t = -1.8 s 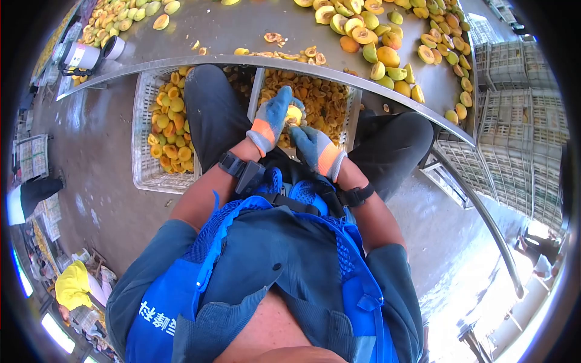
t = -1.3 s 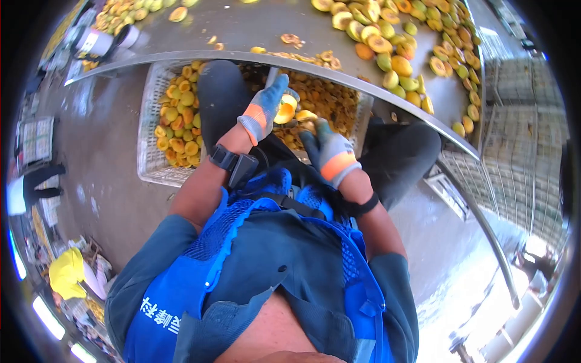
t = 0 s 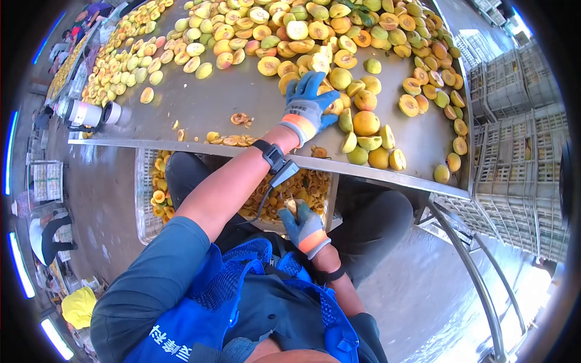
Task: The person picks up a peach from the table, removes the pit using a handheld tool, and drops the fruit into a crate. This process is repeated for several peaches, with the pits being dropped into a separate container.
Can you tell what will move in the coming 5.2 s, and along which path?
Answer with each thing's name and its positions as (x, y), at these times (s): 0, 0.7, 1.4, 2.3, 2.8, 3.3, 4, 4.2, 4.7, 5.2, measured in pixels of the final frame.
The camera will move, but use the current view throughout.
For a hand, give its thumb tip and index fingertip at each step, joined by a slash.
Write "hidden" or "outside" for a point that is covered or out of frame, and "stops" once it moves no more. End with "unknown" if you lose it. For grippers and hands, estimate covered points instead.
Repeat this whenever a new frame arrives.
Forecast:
wooden-handled pitting tool: (290, 205) (279, 180) (237, 203) (238, 212) (233, 230) (241, 230) (241, 235) (262, 217) (289, 205) (257, 179)
yellow peach half: (322, 92) (258, 184) (226, 200) (231, 203) (228, 210) (236, 213) (200, 197) hidden hidden hidden
yellow peach half: hidden (284, 118) (284, 118) (284, 118) (284, 118) (284, 118) (284, 118) (284, 118) (294, 117) (240, 158)
left hand: (332, 116)/(336, 93) (246, 169)/(259, 164) (215, 185)/(224, 183) (211, 180)/(234, 192) (208, 185)/(234, 197) (224, 189)/(240, 207) (185, 180)/(202, 184) (152, 170)/(150, 168) (299, 118)/(289, 105) (233, 155)/(245, 144)
right hand: (282, 212)/(291, 204) (264, 186)/(264, 187) (235, 215)/(244, 206) (234, 217)/(235, 222) (238, 221)/(236, 241) (243, 223)/(243, 241) (243, 231)/(245, 249) (258, 223)/(268, 223) (285, 212)/(288, 211) (254, 190)/(260, 183)

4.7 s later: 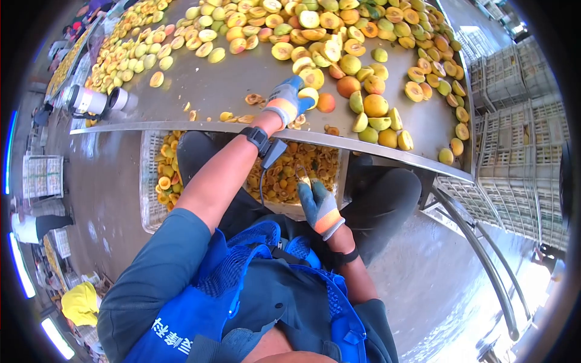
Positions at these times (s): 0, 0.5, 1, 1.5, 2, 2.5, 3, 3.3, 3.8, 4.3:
wooden-handled pitting tool: (304, 181) (277, 150) (266, 166) (259, 177) (267, 192) (260, 185) (257, 180) (280, 187) (304, 179) (320, 152)
yellow peach half: (309, 97) (260, 130) (252, 161) (251, 164) (266, 170) (193, 162) (225, 161) (150, 160) hidden hidden
yellow peach half: (311, 78) (311, 78) (311, 78) (311, 78) (311, 78) (311, 78) (311, 78) (311, 78) (315, 76) (286, 104)
left hand: (314, 98)/(303, 86) (254, 127)/(265, 117) (233, 145)/(256, 141) (238, 146)/(253, 151) (252, 150)/(271, 160) (180, 145)/(202, 145) (220, 153)/(225, 144) (162, 148)/(155, 140) (320, 80)/(302, 67) (288, 103)/(291, 88)
right hand: (301, 186)/(303, 187) (275, 159)/(279, 155) (260, 175)/(264, 172) (256, 181)/(255, 192) (276, 182)/(267, 203) (262, 190)/(258, 206) (256, 189)/(267, 184) (279, 191)/(290, 191) (300, 184)/(307, 185) (312, 161)/(315, 156)

